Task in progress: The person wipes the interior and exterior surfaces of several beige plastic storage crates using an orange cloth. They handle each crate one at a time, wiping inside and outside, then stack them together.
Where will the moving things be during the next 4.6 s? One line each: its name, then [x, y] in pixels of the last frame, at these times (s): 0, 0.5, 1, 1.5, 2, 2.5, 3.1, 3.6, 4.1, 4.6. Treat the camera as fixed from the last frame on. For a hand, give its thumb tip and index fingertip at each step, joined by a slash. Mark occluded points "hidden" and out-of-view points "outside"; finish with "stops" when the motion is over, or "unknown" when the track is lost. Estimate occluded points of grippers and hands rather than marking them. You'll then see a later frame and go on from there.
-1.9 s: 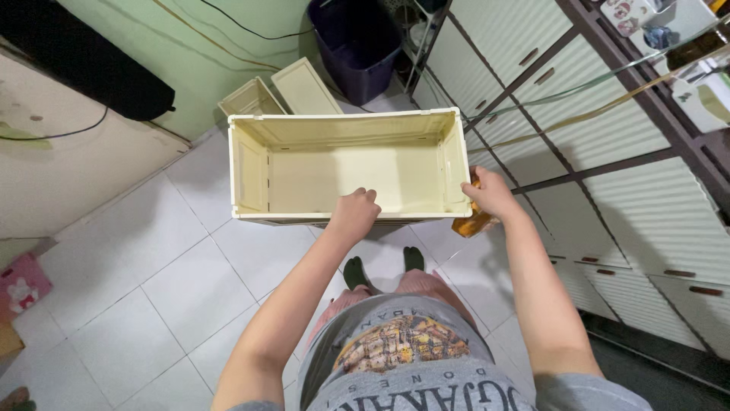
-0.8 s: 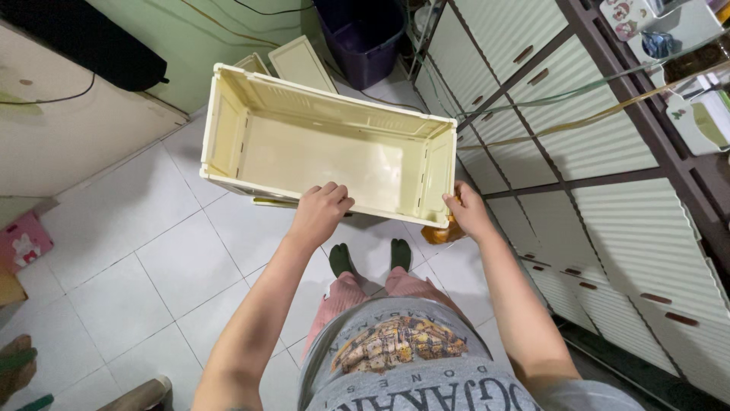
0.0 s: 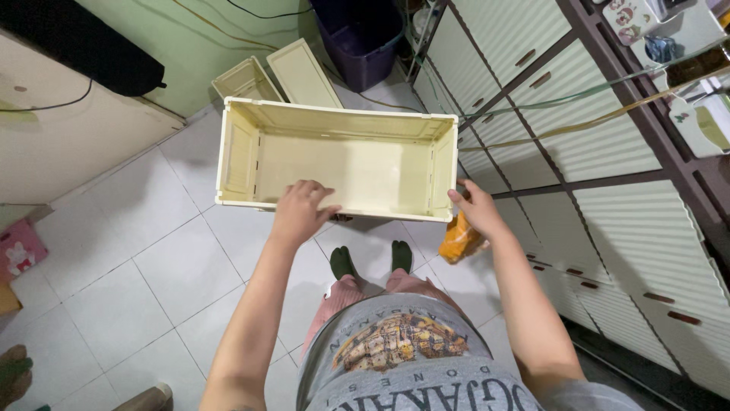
beige plastic storage crate: [340, 161] [346, 158] [354, 157] [347, 171] [341, 175] [350, 178] [359, 171] [359, 175] [349, 173] [341, 163]
orange checked cloth: [459, 239] [463, 243] [461, 242] [463, 230] [473, 233] [470, 172] [471, 156] [471, 167] [450, 149] [415, 166]
left hand: [337, 209]/[331, 193] [224, 178]/[226, 171] [238, 175]/[238, 170] [239, 218]/[236, 216] [239, 224]/[231, 211] [227, 133]/[223, 126] [236, 130]/[246, 143] [234, 129]/[234, 130] [225, 152]/[224, 148] [228, 171]/[216, 156]
right hand: [448, 193]/[456, 181] [451, 199]/[462, 176] [458, 195]/[466, 176] [456, 186]/[470, 166] [460, 193]/[465, 192] [455, 101]/[460, 88] [435, 93]/[442, 97] [438, 95]/[457, 74] [388, 115]/[397, 117] [424, 173]/[395, 165]

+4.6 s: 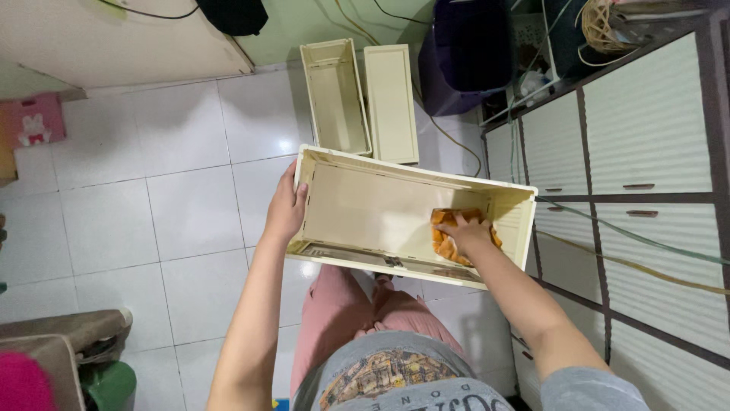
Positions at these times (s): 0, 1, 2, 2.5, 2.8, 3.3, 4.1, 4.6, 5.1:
beige plastic storage crate: [408, 217] [405, 221] [399, 218] [396, 222] [404, 221] [413, 230] [418, 240] stops
orange checked cloth: [459, 235] [401, 220] [338, 198] [327, 231] [373, 232] [399, 229] [448, 231] [432, 244] [400, 247]
left hand: [301, 181]/[294, 161] [292, 187]/[290, 168] [287, 180]/[286, 162] [286, 174]/[285, 156] [292, 181]/[283, 158] [333, 196]/[339, 163] [362, 202]/[374, 174] stops
right hand: [466, 247]/[440, 225] [389, 222]/[410, 192] [325, 209]/[330, 173] [319, 248]/[304, 219] [366, 244]/[351, 219] [394, 245]/[390, 213] [445, 241]/[454, 212] [434, 260]/[433, 224] [397, 249]/[391, 237]

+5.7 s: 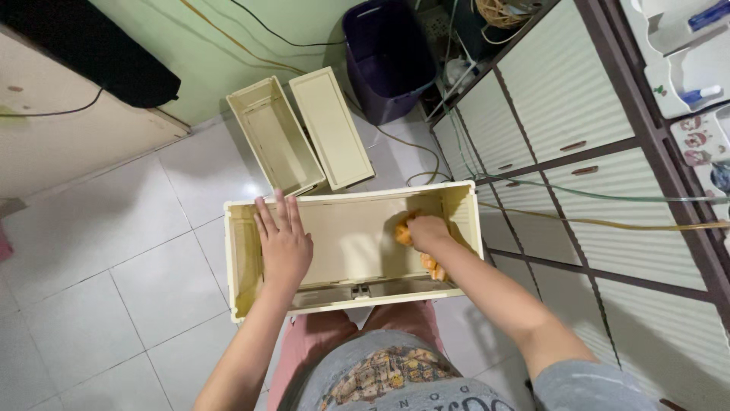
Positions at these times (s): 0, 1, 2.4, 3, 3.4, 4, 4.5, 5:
beige plastic storage crate: [356, 249] [347, 245] [346, 256] [341, 245] [338, 237] [340, 243] [348, 237] [349, 232]
orange checked cloth: [422, 242] [420, 224] [448, 269] [370, 276] [361, 256] [403, 196] [287, 200] [352, 191]
left hand: [306, 236]/[286, 200] [419, 219]/[411, 207] [442, 267]/[446, 264] [374, 276]/[382, 271] [356, 253]/[374, 232] [391, 192]/[387, 181] [279, 196]/[268, 183] [344, 186]/[333, 177]
right hand: [416, 238]/[414, 232] [471, 204]/[465, 192] [463, 202]/[456, 192] [461, 199]/[455, 192] [457, 202]/[467, 185] [439, 214]/[444, 180] [454, 218]/[447, 182] [451, 223]/[448, 185]

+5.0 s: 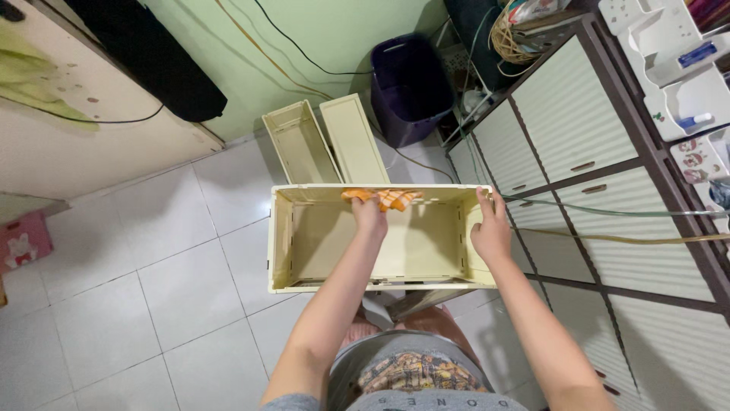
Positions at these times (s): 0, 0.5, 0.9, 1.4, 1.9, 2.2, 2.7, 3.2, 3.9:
beige plastic storage crate: [383, 236] [387, 240] [390, 243] [389, 246] [393, 238] [393, 240] [388, 230] [385, 226] [346, 237]
orange checked cloth: [382, 200] [318, 207] [322, 156] [392, 198] [326, 188] [270, 190] [273, 185] [262, 247] [299, 277]
left hand: [376, 194]/[364, 186] [311, 214]/[295, 198] [335, 194]/[341, 160] [383, 212]/[394, 188] [307, 195]/[309, 176] [272, 211]/[257, 182] [278, 208]/[250, 190] [275, 272]/[243, 260] [293, 291]/[278, 259]
right hand: [482, 227]/[479, 190] [481, 222]/[484, 189] [481, 222]/[490, 191] [481, 227]/[491, 200] [497, 223]/[491, 189] [497, 224]/[490, 190] [487, 215]/[480, 176] [481, 207]/[474, 167] [309, 290]/[296, 262]

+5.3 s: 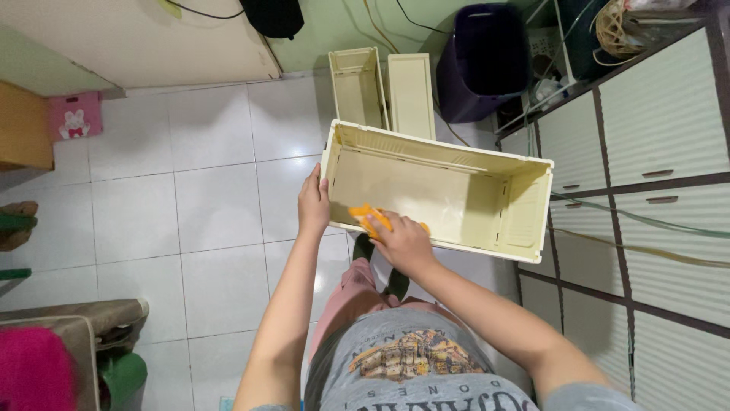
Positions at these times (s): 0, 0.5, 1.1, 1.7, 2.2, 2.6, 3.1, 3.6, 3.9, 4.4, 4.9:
beige plastic storage crate: [437, 191] [434, 192] [448, 197] [447, 199] [451, 198] [449, 203] [457, 196] [457, 196] [465, 191] [470, 186] [481, 192]
orange checked cloth: [376, 221] [391, 224] [462, 236] [500, 240] [561, 241] [558, 189] [575, 172] [530, 164] [528, 159] [572, 155] [436, 140]
left hand: [322, 179]/[316, 165] [325, 181]/[321, 166] [406, 241]/[404, 226] [436, 250]/[432, 239] [479, 264]/[491, 238] [481, 259]/[488, 255] [447, 171]/[443, 145] [375, 141]/[380, 135] [378, 134]/[382, 130] [382, 134]/[386, 131] [374, 136]/[379, 133]
right hand: [375, 243]/[369, 216] [394, 246]/[391, 219] [458, 254]/[465, 231] [495, 262]/[501, 239] [551, 258]/[581, 237] [545, 206]/[567, 180] [581, 178]/[598, 161] [518, 159]/[528, 148] [512, 156]/[519, 146] [586, 147]/[590, 138] [411, 140]/[419, 128]

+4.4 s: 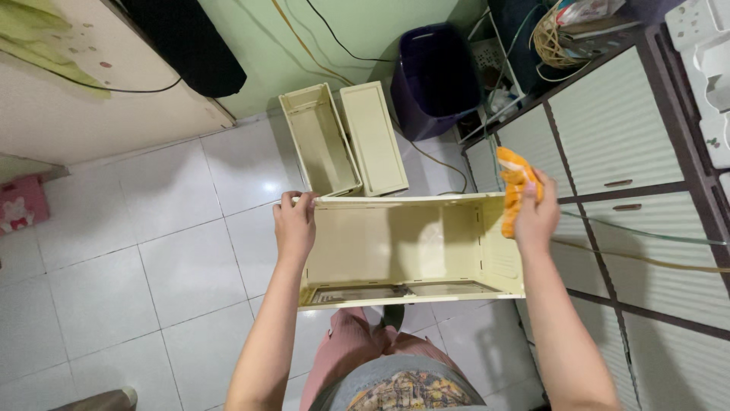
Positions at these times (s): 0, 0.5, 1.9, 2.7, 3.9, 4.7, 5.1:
beige plastic storage crate: [411, 249] [423, 254] [386, 299] [386, 299] [398, 247] [383, 257] [395, 257]
orange checked cloth: [517, 186] [366, 202] [383, 312] [403, 311] stops
left hand: [312, 202]/[316, 196] [306, 203]/[312, 196] [369, 298]/[357, 282] [284, 248]/[286, 242] [314, 237]/[326, 240] [278, 257]/[266, 227] [385, 283]/[378, 261]
right hand: [526, 182]/[529, 170] [342, 205]/[348, 191] [403, 301]/[400, 280] [332, 281]/[339, 256] [309, 282]/[320, 256] [495, 263]/[517, 248] [521, 238]/[501, 236]

